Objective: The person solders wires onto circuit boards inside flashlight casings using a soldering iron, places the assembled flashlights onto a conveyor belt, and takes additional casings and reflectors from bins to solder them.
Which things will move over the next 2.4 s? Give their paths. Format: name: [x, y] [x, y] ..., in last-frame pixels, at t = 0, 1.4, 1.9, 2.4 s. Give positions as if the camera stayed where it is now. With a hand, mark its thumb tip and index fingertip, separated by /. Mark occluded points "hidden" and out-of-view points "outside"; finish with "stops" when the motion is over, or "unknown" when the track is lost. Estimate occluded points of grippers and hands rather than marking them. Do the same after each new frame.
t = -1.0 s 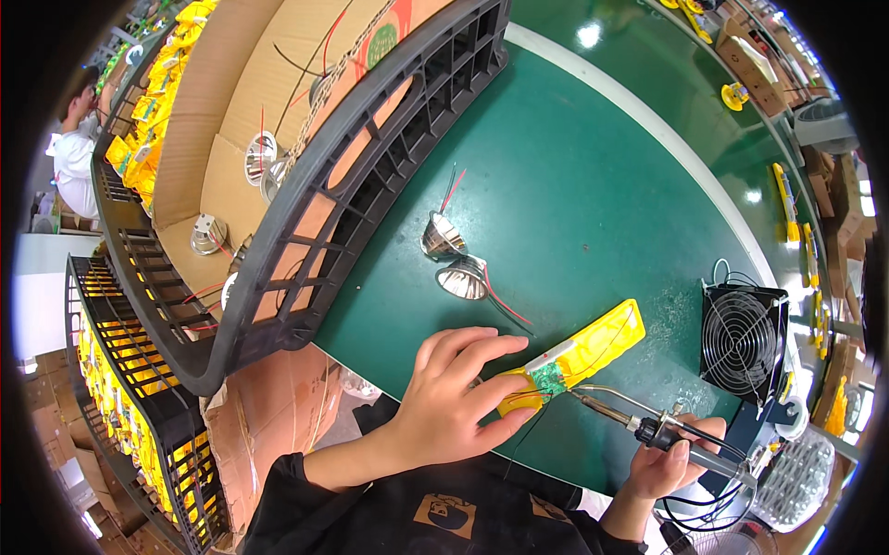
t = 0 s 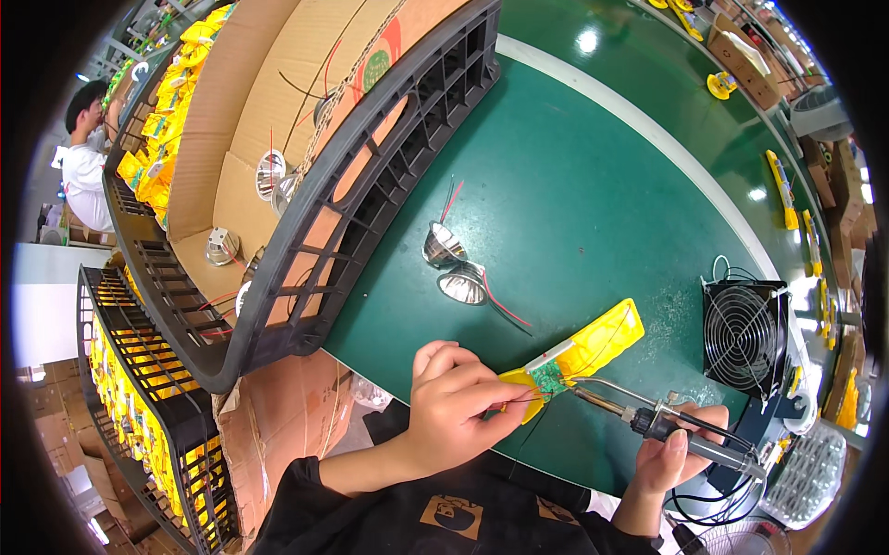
soldering iron with solder feeder: [654, 423] [633, 426] [633, 425] [662, 437]
right hand: [678, 433]/[688, 423] [658, 435]/[668, 429] [656, 433]/[667, 428] [687, 450]/[695, 437]

